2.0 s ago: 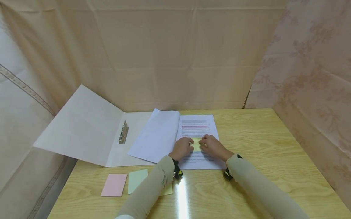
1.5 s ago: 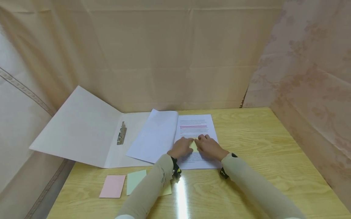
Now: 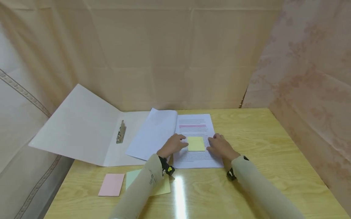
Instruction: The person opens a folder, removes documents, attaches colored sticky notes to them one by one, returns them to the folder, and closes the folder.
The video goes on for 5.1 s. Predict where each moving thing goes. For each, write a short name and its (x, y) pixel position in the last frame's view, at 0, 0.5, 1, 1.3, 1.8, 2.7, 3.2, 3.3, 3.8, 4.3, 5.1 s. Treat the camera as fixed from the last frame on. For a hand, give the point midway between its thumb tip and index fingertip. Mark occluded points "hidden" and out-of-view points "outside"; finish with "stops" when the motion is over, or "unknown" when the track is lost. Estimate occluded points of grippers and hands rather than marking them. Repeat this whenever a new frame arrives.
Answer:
stack of printed documents: (186, 137) (186, 137) (186, 137) (187, 137) (187, 138) (193, 139) (195, 141) stops
left hand: (188, 141) (172, 136) (145, 139) (138, 147) (138, 149) (164, 133) (174, 141) (174, 142) (178, 146) (176, 145) (177, 143)
right hand: (208, 143) (211, 146) (211, 147) (211, 148) (211, 147) (215, 138) (217, 134) (215, 135) (211, 139) (210, 142) (209, 143)

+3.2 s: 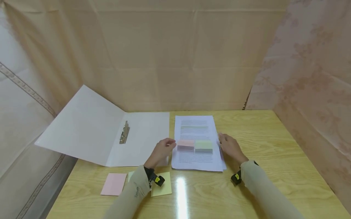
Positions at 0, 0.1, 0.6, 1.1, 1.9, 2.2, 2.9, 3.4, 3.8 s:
left hand: (176, 142) (176, 143) (180, 148) (178, 146) (179, 144) (179, 144) (179, 142) (165, 137) (132, 125)
right hand: (220, 135) (218, 136) (213, 140) (212, 144) (212, 145) (213, 141) stops

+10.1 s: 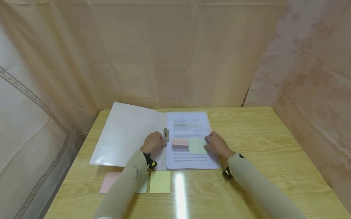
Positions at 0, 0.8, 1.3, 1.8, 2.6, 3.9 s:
left hand: (164, 144) (158, 140) (141, 135) (118, 125) (107, 135) (111, 118)

